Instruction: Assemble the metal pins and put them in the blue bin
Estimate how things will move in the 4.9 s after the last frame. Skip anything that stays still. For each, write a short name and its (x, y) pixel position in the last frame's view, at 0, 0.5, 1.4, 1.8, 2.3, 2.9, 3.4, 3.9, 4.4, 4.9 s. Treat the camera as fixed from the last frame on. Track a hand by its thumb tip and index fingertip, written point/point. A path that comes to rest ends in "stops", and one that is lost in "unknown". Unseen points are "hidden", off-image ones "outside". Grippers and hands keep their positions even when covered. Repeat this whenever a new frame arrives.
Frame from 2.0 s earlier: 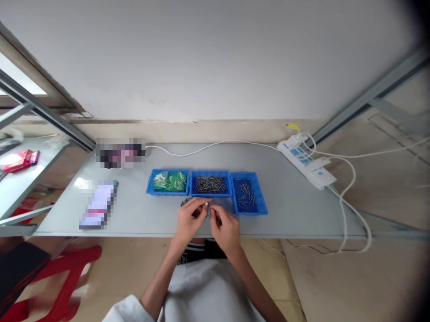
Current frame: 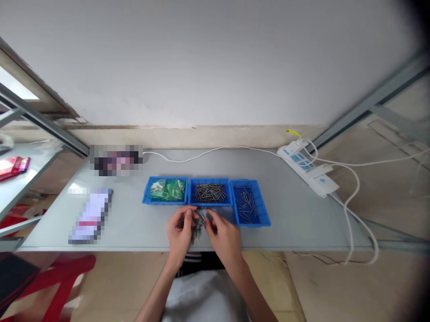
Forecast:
left hand: (189, 209)/(194, 210) (191, 208)/(196, 210) (191, 208)/(196, 209) (192, 208)/(198, 210) (205, 217)/(208, 217) (202, 215)/(206, 214) (206, 219)/(210, 217) (209, 223)/(211, 220) (207, 217)/(209, 216) (207, 218)/(208, 217)
right hand: (208, 217)/(205, 212) (208, 219)/(203, 210) (210, 218)/(206, 215) (212, 215)/(210, 218) (214, 220)/(212, 219) (212, 223)/(209, 215) (212, 224)/(211, 216) (205, 231)/(201, 224) (192, 246)/(183, 233) (195, 251)/(183, 246)

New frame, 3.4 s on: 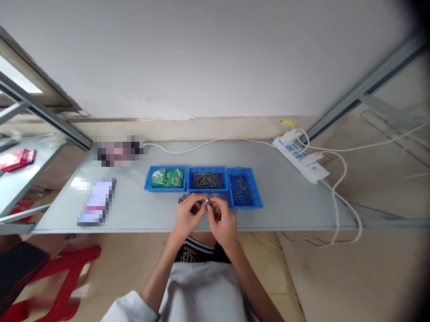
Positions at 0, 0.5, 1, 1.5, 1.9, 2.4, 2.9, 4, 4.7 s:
small metal pin: (208, 201) (206, 202) (206, 199) (206, 199) (207, 200) (206, 203) (232, 196) hidden hidden
left hand: (205, 202)/(208, 201) (207, 205)/(209, 203) (205, 200)/(207, 200) (205, 201)/(206, 201) (205, 202)/(209, 200) (206, 203)/(210, 201) (198, 197)/(203, 200) (192, 195)/(197, 199) (206, 203)/(209, 201)
right hand: (210, 207)/(209, 200) (203, 211)/(200, 205) (191, 226)/(183, 212) (194, 228)/(183, 223) (210, 214)/(204, 212) (209, 206)/(207, 204) (232, 200)/(229, 197) (206, 205)/(207, 207) (212, 200)/(210, 201)

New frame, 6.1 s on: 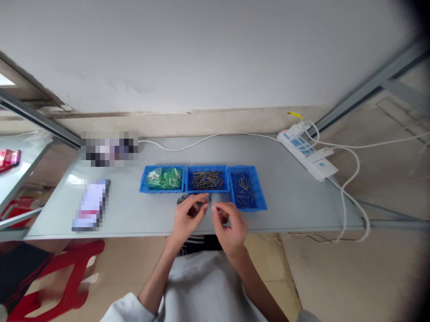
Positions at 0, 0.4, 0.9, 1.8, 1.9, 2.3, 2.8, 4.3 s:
small metal pin: (212, 206) (231, 199) hidden hidden hidden hidden hidden hidden
left hand: (204, 203)/(207, 198) (194, 198)/(200, 198) (195, 198)/(200, 199) (204, 201)/(206, 201) (202, 201)/(204, 200) (202, 201)/(202, 200) (202, 203)/(203, 203) (185, 198)/(189, 196)
right hand: (217, 206)/(214, 204) (231, 202)/(228, 199) (210, 204)/(211, 199) (209, 204)/(206, 203) stops

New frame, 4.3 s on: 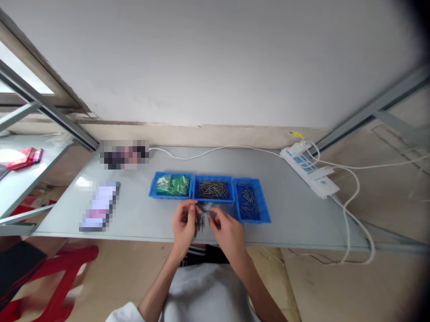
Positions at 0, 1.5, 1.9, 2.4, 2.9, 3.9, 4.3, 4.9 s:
left hand: (193, 205)/(196, 204) (208, 210)/(210, 210) (207, 210)/(207, 211) (208, 210)/(210, 210) (206, 209)/(208, 208) (197, 204)/(199, 204) stops
right hand: (212, 212)/(210, 210) (213, 212)/(211, 213) (215, 212)/(212, 210) (215, 212)/(213, 208) (213, 206)/(212, 205) (239, 216)/(240, 208) (237, 211)/(238, 203) (237, 211)/(238, 203)

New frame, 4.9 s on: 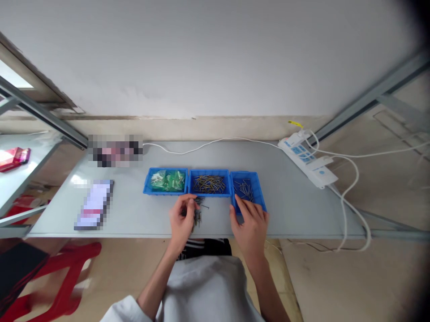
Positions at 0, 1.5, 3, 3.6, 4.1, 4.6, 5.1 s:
left hand: (192, 198)/(195, 199) (207, 208)/(210, 209) (184, 201)/(176, 186) (185, 206)/(189, 199) (187, 205)/(193, 202) (183, 205)/(187, 200) (186, 205)/(191, 201)
right hand: (234, 205)/(235, 196) (211, 208)/(210, 201) (205, 219)/(200, 217) (204, 215)/(201, 215) (206, 215)/(203, 209) (198, 230)/(191, 232) (199, 227)/(194, 228)

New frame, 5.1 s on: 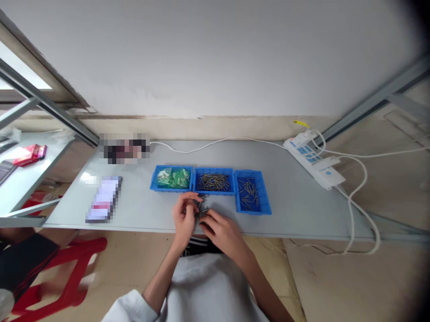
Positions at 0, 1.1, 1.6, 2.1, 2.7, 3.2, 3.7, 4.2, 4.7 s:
small metal pin: (201, 220) (209, 202) (209, 202) (209, 203) (210, 201) (208, 201) (203, 195) hidden hidden
left hand: (191, 201)/(196, 198) (207, 205)/(211, 206) (210, 206)/(211, 205) (208, 204)/(210, 204) (208, 203)/(208, 203) (207, 203)/(207, 203) (184, 198)/(189, 200) (188, 198)/(193, 201) (192, 198)/(197, 202)
right hand: (203, 223)/(198, 224) (214, 201)/(211, 204) (212, 204)/(211, 203) (212, 205)/(211, 204) (213, 204)/(212, 203) (209, 203)/(208, 202) (206, 198)/(202, 195) (210, 216)/(210, 210) (213, 215)/(211, 215)

